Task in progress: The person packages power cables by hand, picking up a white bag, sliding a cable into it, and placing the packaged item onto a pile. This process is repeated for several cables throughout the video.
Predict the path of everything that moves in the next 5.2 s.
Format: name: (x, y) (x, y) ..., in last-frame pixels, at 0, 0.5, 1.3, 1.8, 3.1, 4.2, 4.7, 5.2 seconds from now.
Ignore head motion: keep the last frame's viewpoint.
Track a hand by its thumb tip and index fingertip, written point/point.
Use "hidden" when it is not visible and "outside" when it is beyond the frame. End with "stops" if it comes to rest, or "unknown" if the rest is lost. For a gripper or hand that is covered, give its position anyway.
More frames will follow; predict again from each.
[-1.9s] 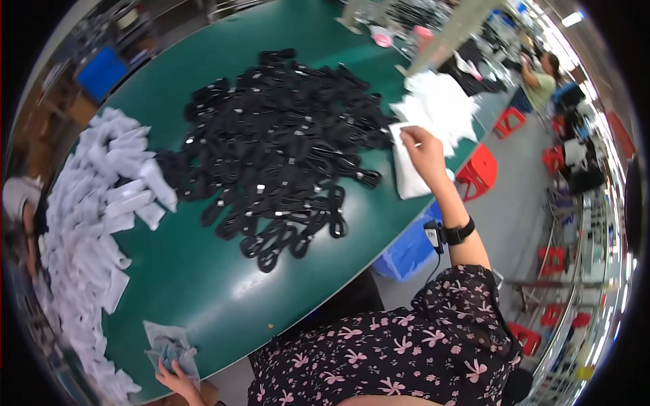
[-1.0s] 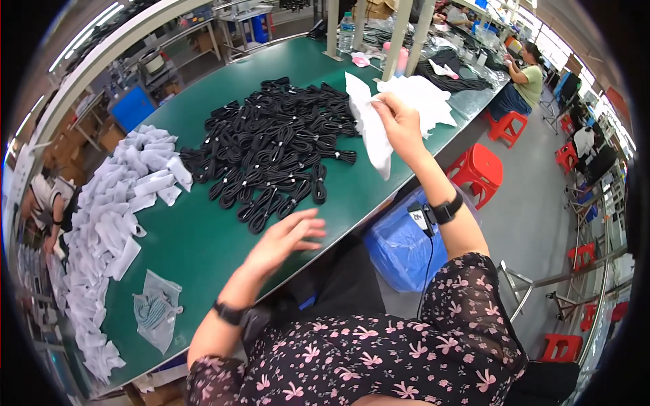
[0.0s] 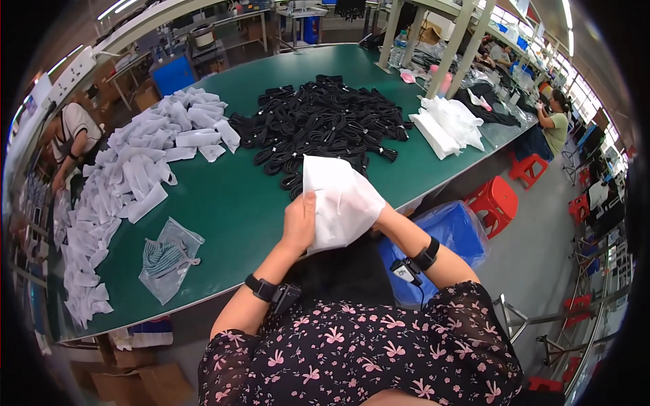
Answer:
stack of small white bags: (340, 203) (357, 157) (208, 307) (198, 341) (306, 173) (293, 183) (286, 183) (286, 183)
large white wrapper bag: (338, 201) (279, 205) (274, 165) (400, 125) hidden hidden hidden hidden
clear zip bag with striped mask: (169, 259) (169, 259) (169, 259) (169, 259) (169, 259) (169, 259) (214, 157) (192, 182)
coiled black cable 1: hidden hidden hidden hidden (393, 164) (393, 164) (393, 153) (369, 148)
left hand: (310, 190)/(314, 195) (251, 190)/(230, 173) (212, 316)/(204, 301) (198, 351)/(189, 337) (286, 180)/(300, 151) (287, 207)/(286, 160) (206, 167)/(204, 160) (326, 168)/(322, 165)
right hand: (331, 191)/(323, 172) (354, 158)/(351, 148) (321, 154)/(313, 145) (414, 118)/(415, 112) (317, 176)/(308, 146) (303, 206)/(309, 150) (399, 155)/(394, 140) (367, 159)/(365, 147)

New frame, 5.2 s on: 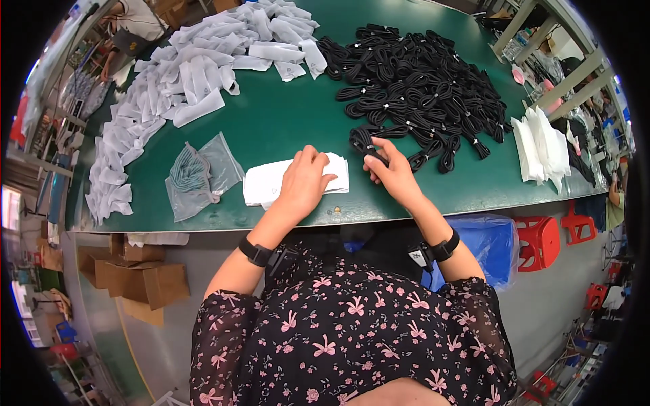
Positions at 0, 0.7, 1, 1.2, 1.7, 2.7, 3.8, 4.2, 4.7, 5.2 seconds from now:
coiled black cable 1: (370, 148) (344, 173) (346, 181) (341, 186) (335, 145) hidden hidden hidden hidden hidden
coiled black cable 2: (386, 131) (386, 131) (386, 131) (386, 131) (377, 128) (368, 124) (324, 165) hidden hidden hidden
coiled black cable 3: (425, 154) (425, 154) (425, 154) (425, 154) (425, 154) (425, 154) (425, 154) (423, 150) (422, 147) (396, 165)
small white bag 1: (295, 178) (293, 177) (292, 173) (290, 166) (317, 153) (239, 90) stops
small white bag 2: hidden hidden hidden hidden hidden (287, 179) (313, 170) (249, 105) (237, 108) (237, 108)
left hand: (326, 168)/(323, 165) (310, 173)/(306, 172) (318, 179)/(316, 176) (321, 178)/(320, 176) (313, 140)/(311, 141) (312, 173)/(310, 164) (313, 161)/(310, 160) (231, 92)/(228, 83) (321, 178)/(316, 173) (313, 175)/(309, 173)
right hand: (368, 159)/(365, 147) (359, 182)/(347, 159) (356, 186)/(343, 170) (346, 189)/(339, 177) (334, 160)/(343, 134) (377, 134)/(374, 120) (343, 173)/(331, 153) (384, 152)/(388, 135) (400, 161)/(414, 153) (404, 177)/(402, 160)

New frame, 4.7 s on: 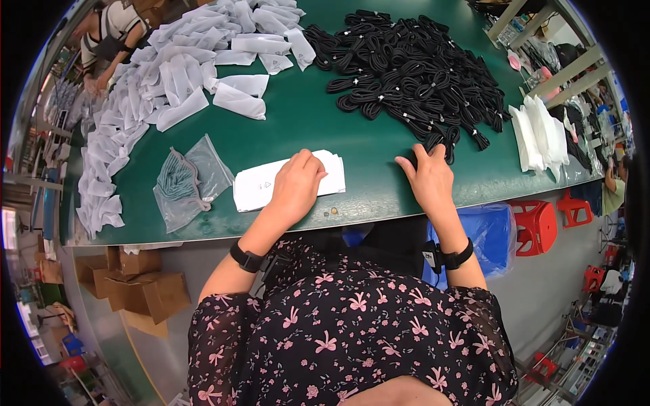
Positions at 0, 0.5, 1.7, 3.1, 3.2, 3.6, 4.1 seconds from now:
coiled black cable 3: (427, 148) (400, 166) (345, 183) hidden hidden hidden hidden
coiled black cable 4: hidden hidden hidden (409, 127) (411, 128) (366, 147) (336, 179)
small white bag 3: (288, 179) (289, 172) (303, 176) (251, 82) stops
left hand: (324, 176)/(319, 171) (316, 173)/(311, 170) (316, 166)/(313, 164) (321, 177)/(317, 171) (318, 175)/(314, 171) (315, 175)/(311, 172) (311, 171)/(306, 171)
right hand: (403, 161)/(418, 154) (407, 178)/(405, 160) (355, 185)/(344, 173) (405, 132)/(417, 117) (408, 130)/(418, 116) (370, 155)/(366, 136) (348, 188)/(335, 170)

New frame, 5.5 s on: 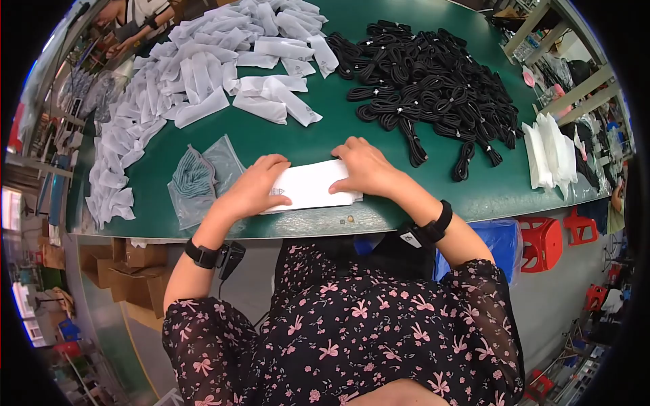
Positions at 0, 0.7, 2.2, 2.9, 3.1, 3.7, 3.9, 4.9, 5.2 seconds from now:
stack of small white bags: (308, 186) (315, 171) (322, 192) (320, 201) stops
coiled black cable 5: (412, 143) (412, 143) (412, 143) (410, 139) (405, 144) (383, 180) (382, 182) (382, 204) (388, 210)
left hand: (288, 195)/(288, 161) (285, 188)/(286, 166) (310, 221)/(290, 167) (319, 204)/(315, 181) (350, 199)/(347, 185) (348, 197)/(343, 185) (352, 196)/(348, 187) (350, 190)/(346, 188) (371, 202)/(370, 199)
right hand: (333, 189)/(338, 155) (345, 178)/(347, 166) (344, 215)/(345, 156) (400, 154)/(410, 134) (408, 160)/(411, 144) (384, 188)/(384, 167) (383, 190)/(383, 170) (389, 211)/(380, 195) (382, 215)/(381, 198)

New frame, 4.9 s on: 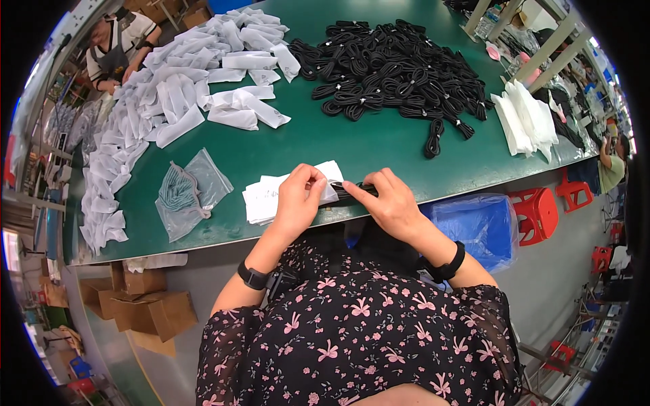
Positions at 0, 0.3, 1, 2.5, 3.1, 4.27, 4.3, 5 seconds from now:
coiled black cable 6: (434, 139) (434, 139) (434, 139) (349, 188) (346, 172) hidden hidden hidden
coiled black cable 7: (459, 125) (459, 125) (459, 125) (459, 125) (459, 125) (428, 151) (429, 150) (357, 188)
small white bag 5: (300, 189) (298, 182) (329, 177) (233, 139) stops
small white bag 6: hidden hidden hidden (297, 189) (329, 186) (265, 132) stops
left hand: (324, 182)/(320, 181) (343, 188)/(341, 186) (321, 131)/(331, 132) (323, 184)/(319, 182) (327, 170)/(325, 170) (324, 185)/(320, 182) (323, 184)/(319, 182) (323, 180)/(318, 178)
right hand: (365, 197)/(352, 181) (358, 202)/(355, 186) (336, 166)/(334, 157) (361, 188)/(359, 179) (346, 182)/(351, 157) (436, 162)/(433, 164) (436, 162)/(432, 163) (384, 199)/(377, 188)

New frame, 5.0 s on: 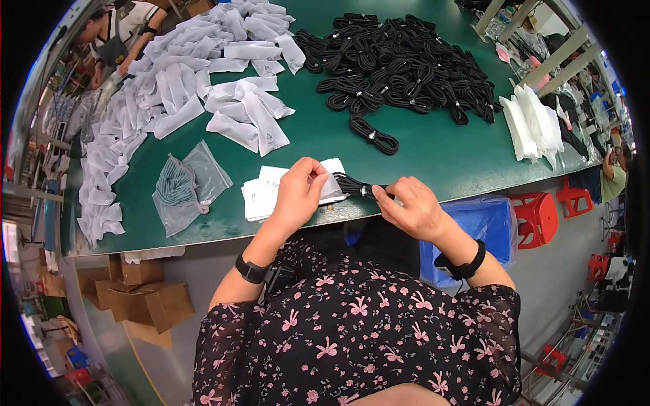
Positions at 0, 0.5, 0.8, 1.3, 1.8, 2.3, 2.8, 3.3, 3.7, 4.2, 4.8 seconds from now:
coiled black cable 7: (361, 188) (364, 186) (355, 174) hidden hidden hidden hidden hidden hidden hidden hidden
coiled black cable 8: (374, 134) (374, 134) (374, 134) (367, 137) (361, 165) (345, 188) (327, 172) hidden hidden hidden hidden
coiled black cable 9: hidden hidden hidden hidden (345, 100) (345, 100) (345, 100) (349, 101) (357, 121) (361, 179) (349, 192)
small white bag 7: (300, 184) (311, 176) (315, 175) (252, 99) hidden hidden hidden hidden hidden hidden hidden
small white bag 8: hidden hidden hidden (296, 186) (296, 189) (294, 188) (305, 174) (268, 110) stops
left hand: (324, 176)/(320, 174) (333, 184)/(330, 180) (334, 164)/(330, 162) (248, 103)/(242, 93) (321, 185)/(319, 181) (318, 181)/(313, 179) (323, 165)/(319, 161) (263, 115)/(257, 103) (329, 187)/(325, 179) (319, 178)/(314, 177) (321, 177)/(314, 177)
right hand: (387, 199)/(380, 188) (381, 196)/(379, 179) (355, 182)/(358, 165) (375, 149)/(377, 135) (369, 171)/(368, 159) (361, 194)/(353, 179) (344, 183)/(337, 164) (369, 99)/(369, 86) (374, 131)/(370, 125) (378, 187)/(372, 172) (372, 203)/(361, 184)

